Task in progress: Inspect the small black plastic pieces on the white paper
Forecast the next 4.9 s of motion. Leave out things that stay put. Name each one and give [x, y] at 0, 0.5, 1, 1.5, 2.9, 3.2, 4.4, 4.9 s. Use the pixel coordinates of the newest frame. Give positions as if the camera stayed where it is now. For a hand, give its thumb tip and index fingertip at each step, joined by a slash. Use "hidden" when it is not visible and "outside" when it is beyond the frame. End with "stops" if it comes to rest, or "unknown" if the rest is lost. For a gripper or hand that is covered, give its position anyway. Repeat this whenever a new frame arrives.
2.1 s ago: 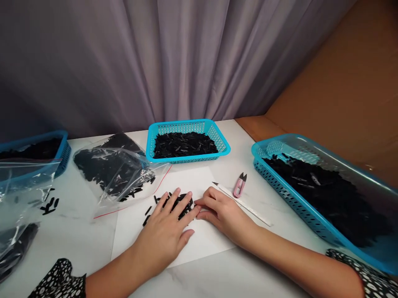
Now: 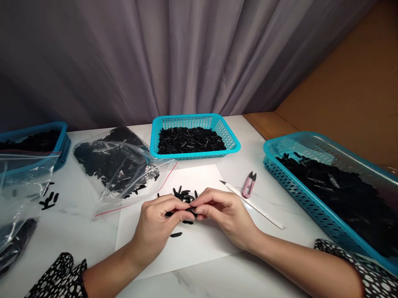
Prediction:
small black plastic piece: [191, 209] [194, 203] [200, 193] hidden hidden hidden hidden hidden
left hand: [190, 211]/[192, 214] [187, 208]/[194, 205] [190, 210]/[198, 207] [184, 209]/[187, 211] [191, 206]/[192, 198] [192, 202]/[190, 193] [187, 194]/[184, 192] [186, 195]/[185, 193]
right hand: [196, 207]/[193, 207] [199, 199]/[196, 200] [204, 190]/[202, 191] [204, 207]/[204, 201] [199, 202]/[199, 202] [201, 199]/[201, 200] stops

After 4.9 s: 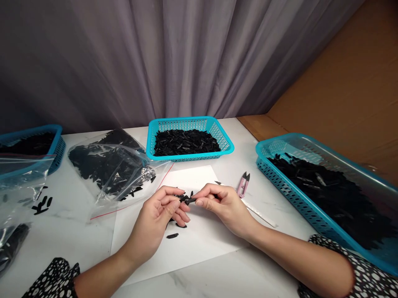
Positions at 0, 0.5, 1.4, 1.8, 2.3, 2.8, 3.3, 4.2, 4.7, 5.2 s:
pile of small black plastic pieces: [175, 206] [175, 206] [174, 203] [178, 205] [178, 205] [178, 205] [178, 205] [178, 205] [174, 201] [179, 199]
small black plastic piece: [190, 200] [189, 204] [195, 197] [205, 192] hidden hidden hidden hidden hidden hidden
small black plastic piece: hidden hidden hidden [191, 195] [193, 196] [193, 196] [193, 195] [197, 187] [196, 192] [199, 186]
left hand: [181, 196]/[181, 194] [179, 206]/[185, 197] [191, 201]/[188, 199] [189, 197]/[185, 200] [191, 198]/[186, 193] [188, 194]/[185, 190] [190, 193]/[189, 189] [177, 188]/[178, 196] [185, 220]/[192, 199] [179, 197]/[190, 198]
right hand: [194, 198]/[194, 201] [196, 200]/[192, 198] [199, 192]/[204, 202] [207, 186]/[207, 193] [196, 191]/[199, 199] [198, 189]/[200, 198] [195, 198]/[190, 195] [200, 188]/[201, 194] [199, 192]/[196, 196] [203, 185]/[200, 190]

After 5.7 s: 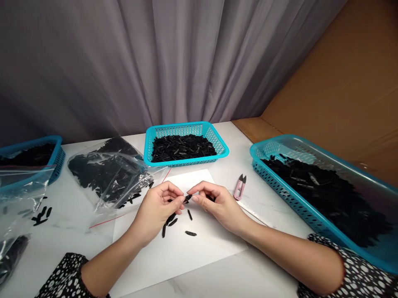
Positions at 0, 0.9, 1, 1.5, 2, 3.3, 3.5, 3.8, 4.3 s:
small black plastic piece: hidden [185, 200] [185, 201] [187, 196] [189, 197] [188, 202] [188, 203] [188, 204] [188, 207]
left hand: [186, 196]/[181, 197] [184, 192]/[181, 187] [184, 192]/[181, 189] [185, 196]/[181, 195] [181, 194]/[183, 194] [184, 206]/[186, 190] [185, 207]/[186, 190] [183, 206]/[187, 197] [182, 206]/[187, 194]
right hand: [191, 196]/[189, 196] [195, 190]/[200, 198] [196, 190]/[201, 198] [197, 190]/[200, 196] [194, 195]/[192, 199] [191, 204]/[188, 201] [191, 203]/[189, 203] [192, 204]/[191, 206] [194, 208]/[190, 209]

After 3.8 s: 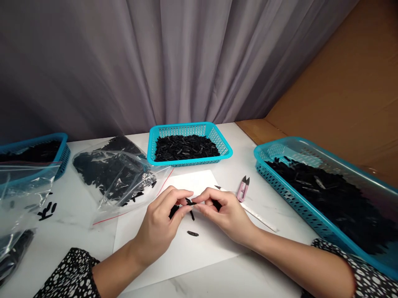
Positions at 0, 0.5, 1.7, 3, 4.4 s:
left hand: [187, 205]/[191, 196] [185, 205]/[192, 193] [185, 207]/[192, 183] [181, 200]/[191, 194] [185, 199]/[184, 206]
right hand: [196, 204]/[194, 205] [197, 208]/[194, 209] [195, 209]/[197, 214] [197, 199]/[202, 202] [198, 198]/[201, 200]

